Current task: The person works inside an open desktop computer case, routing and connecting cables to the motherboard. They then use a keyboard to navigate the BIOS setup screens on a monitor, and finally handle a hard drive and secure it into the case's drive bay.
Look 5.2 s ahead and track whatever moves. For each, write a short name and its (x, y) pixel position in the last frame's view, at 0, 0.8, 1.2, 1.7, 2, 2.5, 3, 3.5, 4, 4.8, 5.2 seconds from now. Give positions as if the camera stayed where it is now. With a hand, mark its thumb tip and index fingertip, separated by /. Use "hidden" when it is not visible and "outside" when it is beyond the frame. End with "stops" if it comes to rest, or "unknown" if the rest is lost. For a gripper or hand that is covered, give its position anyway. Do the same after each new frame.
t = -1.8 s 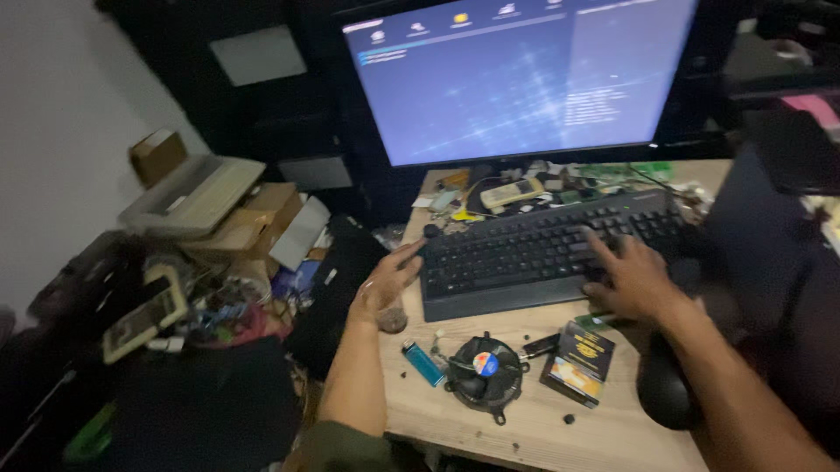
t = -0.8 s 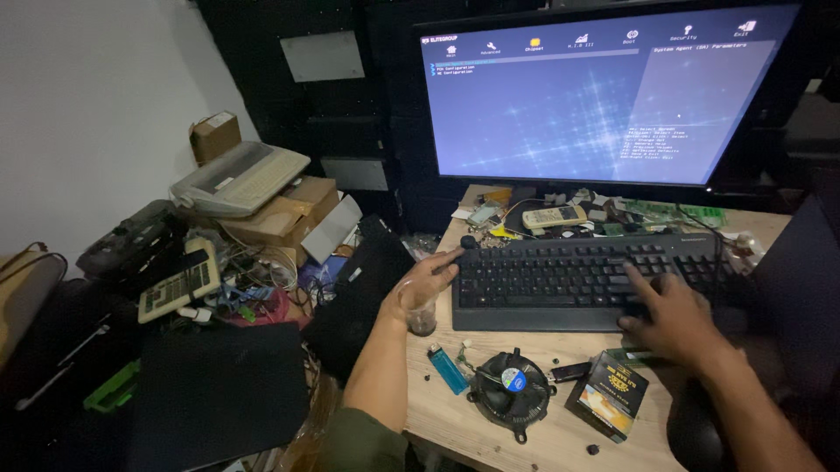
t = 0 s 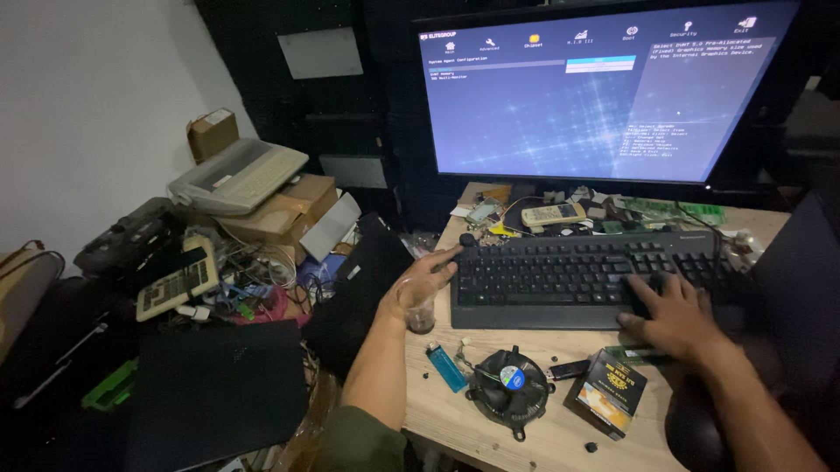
right hand: (622, 318)/(632, 277) (621, 328)/(629, 280) (620, 325)/(630, 269) (621, 324)/(630, 267) (623, 327)/(631, 270) (621, 330)/(631, 273) (622, 330)/(631, 272) (622, 326)/(630, 269) (622, 325)/(629, 269) (624, 333)/(632, 274) (623, 335)/(632, 274)

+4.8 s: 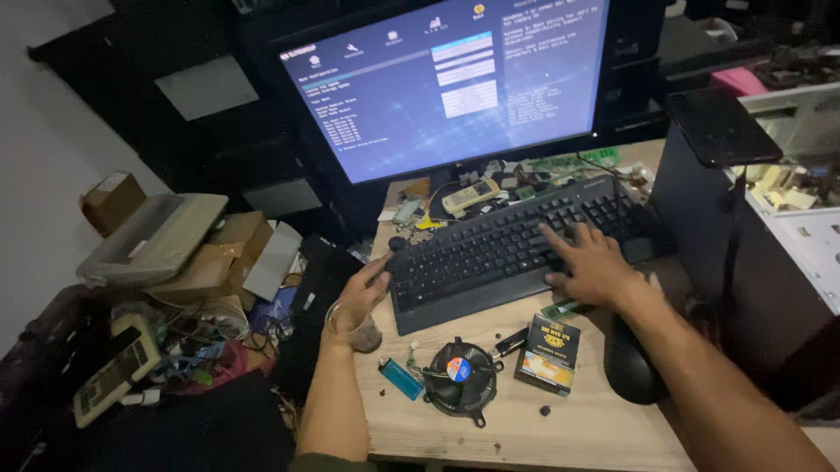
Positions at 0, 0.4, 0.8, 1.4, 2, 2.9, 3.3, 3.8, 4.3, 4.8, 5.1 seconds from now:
left hand: (392, 272)/(395, 251) (396, 270)/(396, 251) (396, 270)/(399, 251) (389, 266)/(391, 245) (390, 264)/(391, 243) (386, 263)/(387, 244) (385, 261)/(386, 241) (358, 256)/(356, 247) (263, 447)/(262, 455) outside outside
right hand: (549, 281)/(543, 226) (550, 283)/(543, 225) (549, 281)/(542, 225) (546, 275)/(540, 219) (547, 271)/(541, 218) (548, 267)/(543, 229) (542, 266)/(542, 223) (546, 283)/(541, 231) outside unknown

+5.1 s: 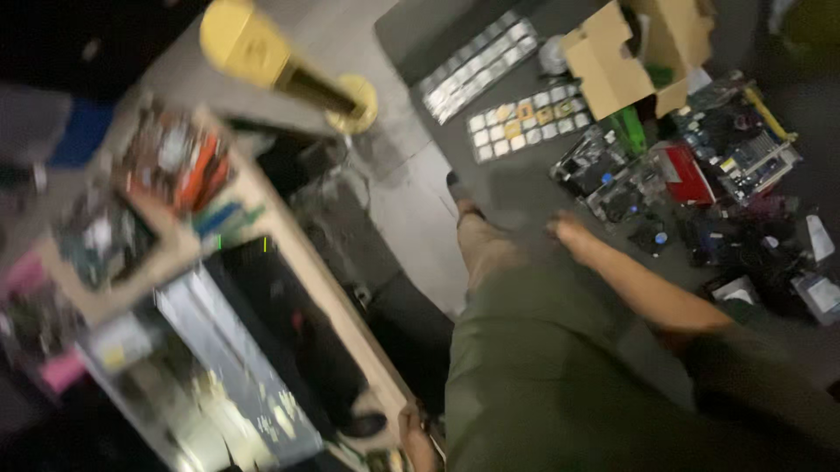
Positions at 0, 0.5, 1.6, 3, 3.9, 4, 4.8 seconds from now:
3.5-inch hard drive: hidden hidden (634, 43) (626, 69) outside (610, 22) (268, 366)
thin roll of clear tape: hidden hidden (656, 47) (602, 120) (683, 61) hidden hidden
left hand: (414, 397)/(419, 393) (451, 185)/(451, 180) (607, 63)/(609, 64) (648, 110)/(668, 95) (573, 45)/outside (541, 86)/outside (290, 363)/(278, 374)
right hand: (545, 222)/(554, 209) (612, 100)/(627, 78) (646, 73)/(666, 45) (589, 126)/(588, 127) (661, 68)/(687, 69) (655, 70)/(638, 64) (343, 334)/(308, 357)

